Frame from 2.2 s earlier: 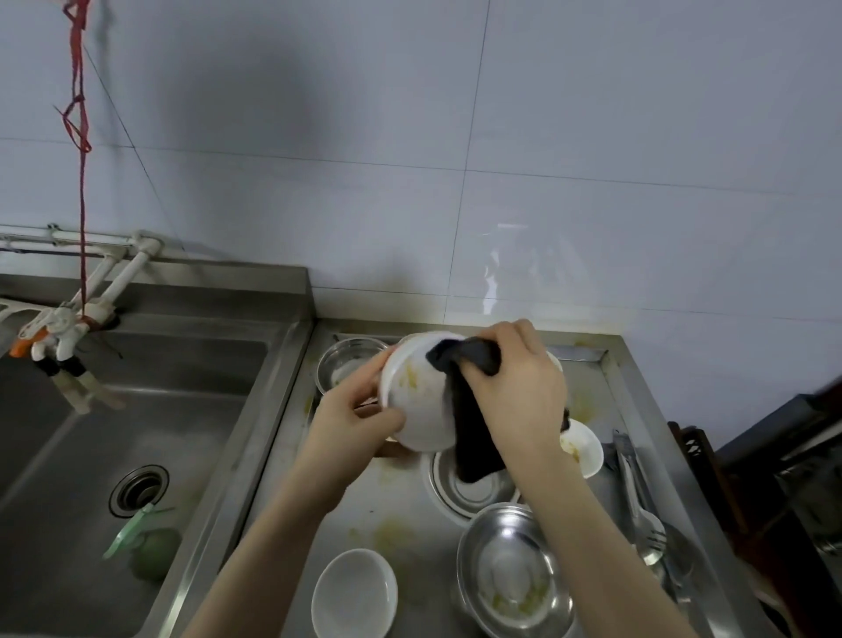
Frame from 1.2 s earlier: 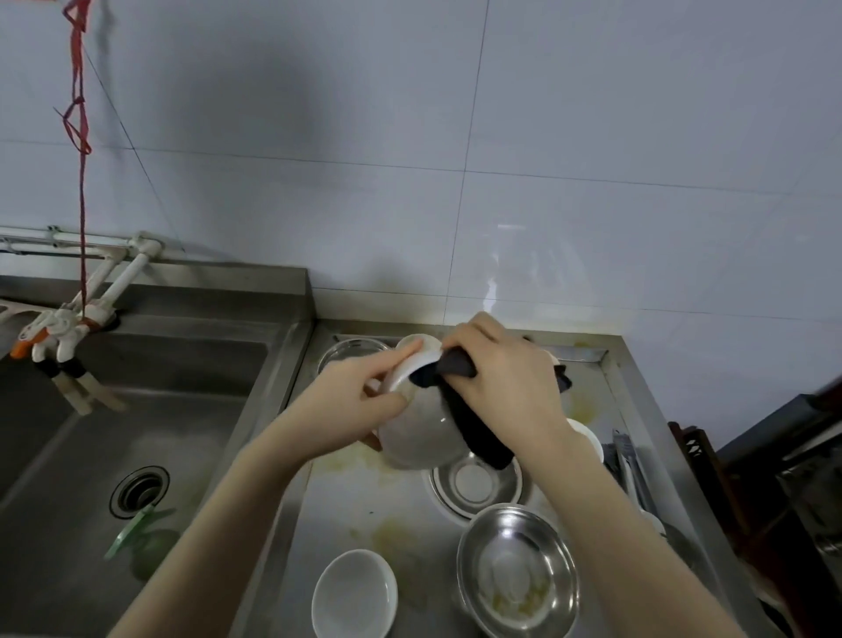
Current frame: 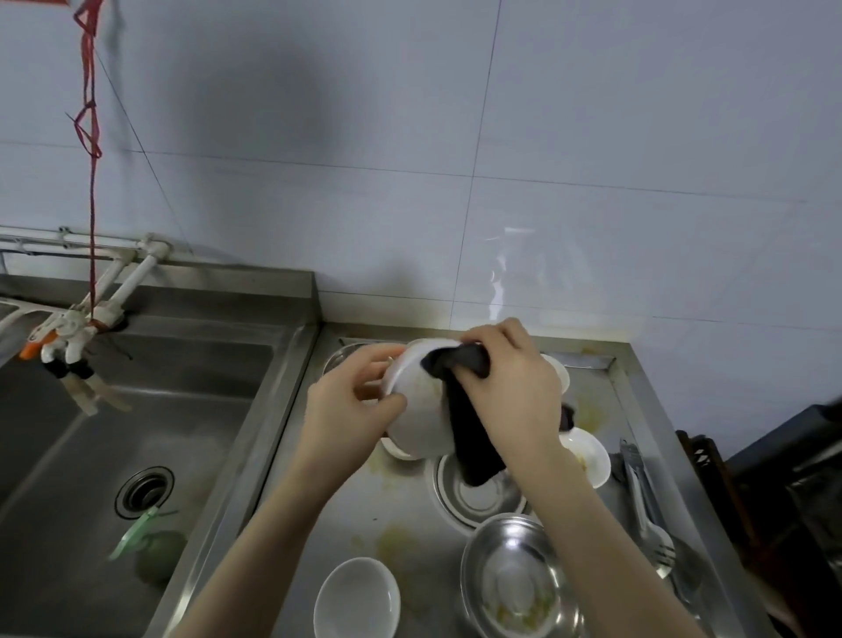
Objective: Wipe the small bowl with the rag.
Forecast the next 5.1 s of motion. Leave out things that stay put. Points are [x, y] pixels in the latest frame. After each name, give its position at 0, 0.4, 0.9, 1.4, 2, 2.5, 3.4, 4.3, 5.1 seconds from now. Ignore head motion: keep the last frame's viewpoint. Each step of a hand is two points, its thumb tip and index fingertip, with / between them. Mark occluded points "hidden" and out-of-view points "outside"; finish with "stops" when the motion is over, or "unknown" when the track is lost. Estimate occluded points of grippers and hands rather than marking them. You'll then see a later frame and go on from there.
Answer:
small white bowl: [429, 397] [426, 423] [433, 392] [438, 380] [437, 388] [435, 385] [421, 379] [431, 383] [420, 396]
dark gray rag: [471, 414] [473, 421] [473, 427] [440, 457] [449, 458] [453, 454] [428, 460] [427, 472] [480, 473]
left hand: [396, 399]/[410, 350] [404, 403]/[439, 364] [393, 408]/[413, 352] [412, 404]/[395, 350] [404, 413]/[393, 355] [415, 409]/[401, 343] [411, 411]/[384, 339] [419, 413]/[401, 345] [402, 410]/[390, 354]
right hand: [458, 361]/[467, 344] [451, 382]/[445, 359] [465, 367]/[480, 360] [471, 374]/[480, 383] [471, 372]/[483, 368] [472, 364]/[485, 355] [412, 409]/[390, 389] [416, 374]/[408, 357] [452, 409]/[436, 391]

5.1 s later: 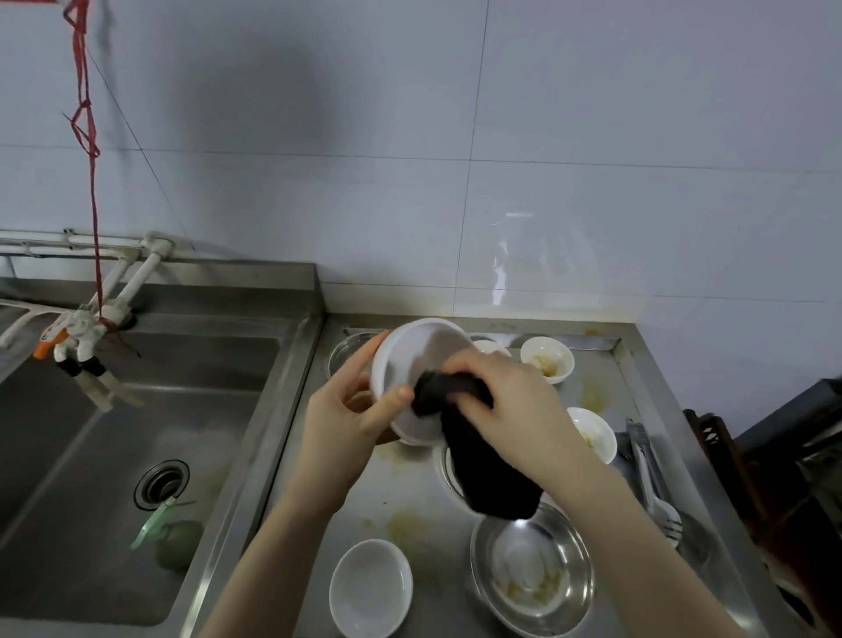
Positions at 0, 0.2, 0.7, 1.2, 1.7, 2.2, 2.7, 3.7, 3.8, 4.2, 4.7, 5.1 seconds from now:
small white bowl: [422, 378] [405, 361] [416, 370] [433, 371] [399, 373] [404, 377] [410, 370] [426, 358] [422, 361] [432, 351] [430, 374] [416, 379]
dark gray rag: [483, 450] [460, 414] [483, 466] [508, 376] [462, 430] [450, 434] [452, 434] [463, 371] [458, 367] [460, 364] [472, 406] [442, 354]
left hand: [405, 392]/[391, 338] [388, 361]/[369, 331] [410, 422]/[392, 303] [436, 400]/[408, 340] [393, 377]/[381, 336] [389, 358]/[400, 340] [372, 338]/[424, 337] [382, 341]/[444, 341] [384, 337]/[436, 337] [398, 332]/[461, 342] [454, 421]/[441, 339] [443, 421]/[428, 349]
right hand: [454, 389]/[438, 372] [460, 377]/[450, 360] [442, 416]/[438, 381] [500, 342]/[496, 309] [476, 384]/[466, 346] [468, 387]/[454, 352] [473, 387]/[457, 356] [435, 398]/[414, 367] [445, 379]/[427, 349] [441, 394]/[418, 363] [452, 358]/[429, 333] [424, 379]/[396, 360]

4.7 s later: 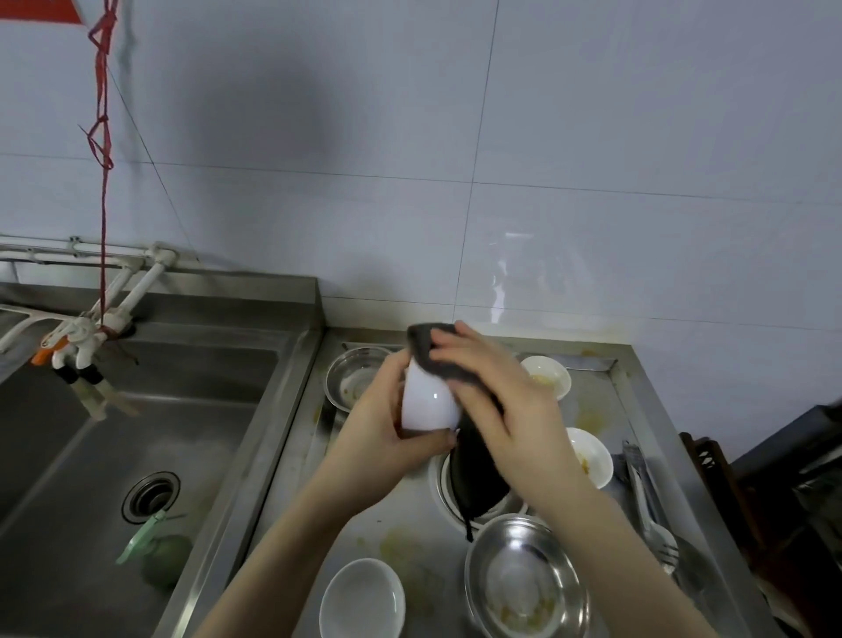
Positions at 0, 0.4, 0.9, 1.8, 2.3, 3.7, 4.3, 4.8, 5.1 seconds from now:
small white bowl: [430, 391] [417, 395] [402, 364] [398, 372] [403, 375] [366, 390] [357, 439] [360, 486] [361, 494]
dark gray rag: [471, 424] [442, 371] [430, 376] [438, 445] [425, 371] [388, 441] [415, 487] [417, 496] [429, 485]
left hand: [452, 438]/[441, 357] [442, 438]/[428, 365] [414, 412]/[397, 346] [405, 404]/[389, 340] [409, 407]/[404, 355] [325, 375]/[358, 370] [365, 451]/[361, 423] [364, 528]/[374, 503] [375, 453]/[374, 452]
right hand: [452, 375]/[431, 351] [425, 396]/[398, 376] [408, 407]/[388, 379] [447, 410]/[439, 377] [416, 400]/[392, 373] [407, 390]/[400, 371] [430, 431]/[421, 420] [422, 448]/[431, 440] [435, 445]/[437, 431]

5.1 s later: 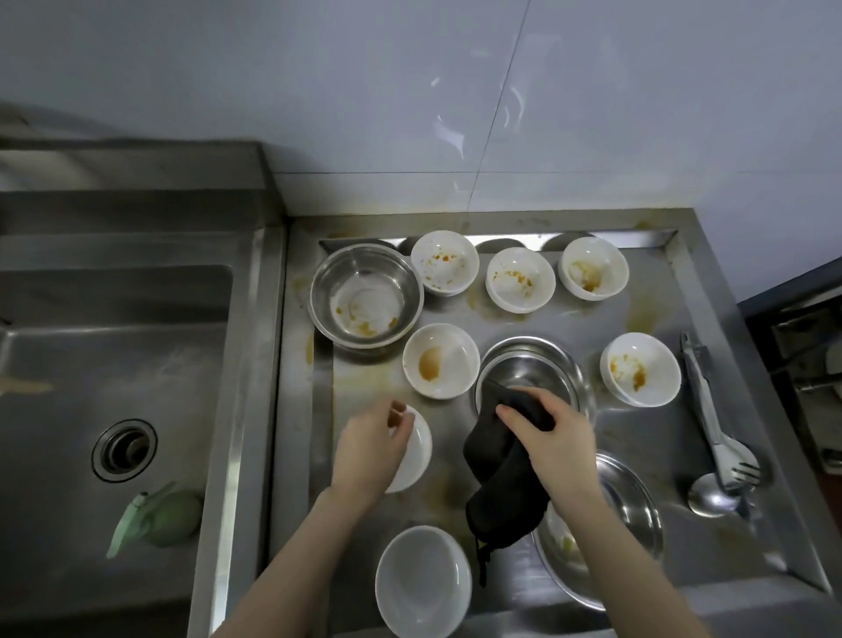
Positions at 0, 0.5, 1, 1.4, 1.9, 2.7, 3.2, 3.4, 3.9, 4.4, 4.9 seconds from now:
small white bowl: [441, 360] [441, 364] [479, 366] [504, 398] [515, 425] [586, 372] [548, 367] [529, 401] [523, 382] [521, 393] [527, 387]
dark gray rag: [504, 471] [509, 447] [529, 448] [542, 470] [555, 403] [649, 460] [576, 489] [601, 496] [574, 492] [578, 508] [561, 514]
left hand: [407, 411]/[403, 405] [416, 374]/[406, 361] [451, 397]/[435, 368] [469, 449]/[450, 400] [494, 458]/[497, 418] [590, 398]/[607, 346] [601, 479]/[529, 407] [507, 495]/[510, 428] [500, 463]/[503, 389] [496, 467]/[518, 385] [525, 491]/[486, 427]
right hand: [500, 410]/[503, 393] [505, 392]/[505, 382] [519, 407]/[527, 375] [559, 396]/[605, 377] [555, 396]/[562, 352] [659, 363]/[664, 331] [626, 388]/[652, 351] [616, 399]/[649, 346] [590, 393]/[623, 338] [588, 402]/[600, 375] [606, 402]/[644, 369]

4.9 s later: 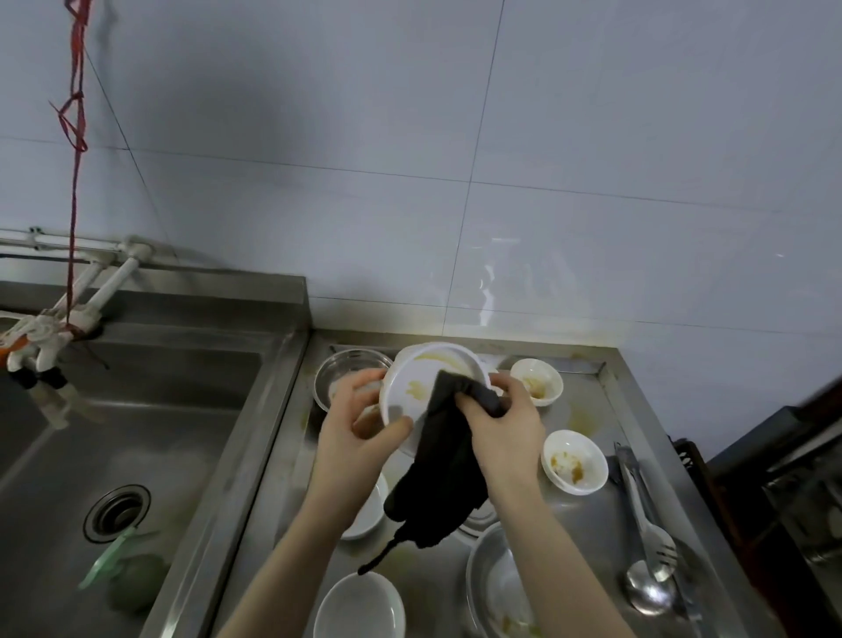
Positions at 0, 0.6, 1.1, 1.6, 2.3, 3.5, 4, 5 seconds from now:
small white bowl: [434, 396] [426, 396] [429, 380] [434, 384] [427, 402] [426, 428] [420, 416] [414, 408]
dark gray rag: [442, 463] [436, 469] [445, 446] [449, 440] [455, 448] [484, 408] [434, 432] [406, 433]
left hand: [411, 422]/[390, 376] [394, 407]/[392, 360] [400, 392]/[396, 347] [408, 413]/[387, 351] [403, 416]/[399, 366] [415, 427]/[421, 384] [397, 412]/[401, 386] [388, 401]/[393, 379]
right hand: [465, 386]/[486, 370] [453, 391]/[469, 374] [462, 373]/[473, 356] [469, 365]/[485, 351] [457, 371]/[475, 340] [431, 388]/[430, 344] [446, 381]/[440, 370] [405, 408]/[411, 402]

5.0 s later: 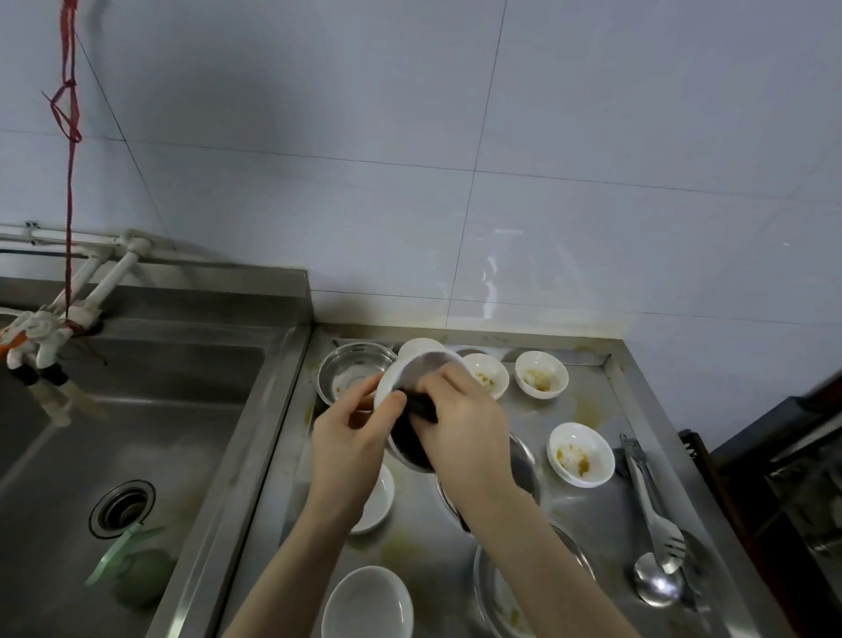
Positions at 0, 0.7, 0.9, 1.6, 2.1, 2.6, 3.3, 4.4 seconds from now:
small white bowl: [422, 404] [433, 395] [423, 395] [405, 360] [410, 358] [412, 362] [447, 387] [439, 384]
dark gray rag: [414, 429] [463, 438] [454, 446] [422, 404] [437, 390] [467, 403] [493, 427] [464, 394]
left hand: [396, 396]/[400, 374] [389, 404]/[376, 362] [363, 378]/[395, 392] [392, 361]/[371, 339] [388, 360]/[374, 338] [396, 370]/[371, 325] [445, 435]/[434, 351] [399, 353]/[442, 345]
right hand: [413, 403]/[419, 397] [473, 377]/[473, 361] [464, 394]/[469, 365] [419, 399]/[418, 370] [414, 418]/[409, 382] [469, 394]/[467, 356] [500, 343]/[484, 324] [457, 363]/[440, 332]

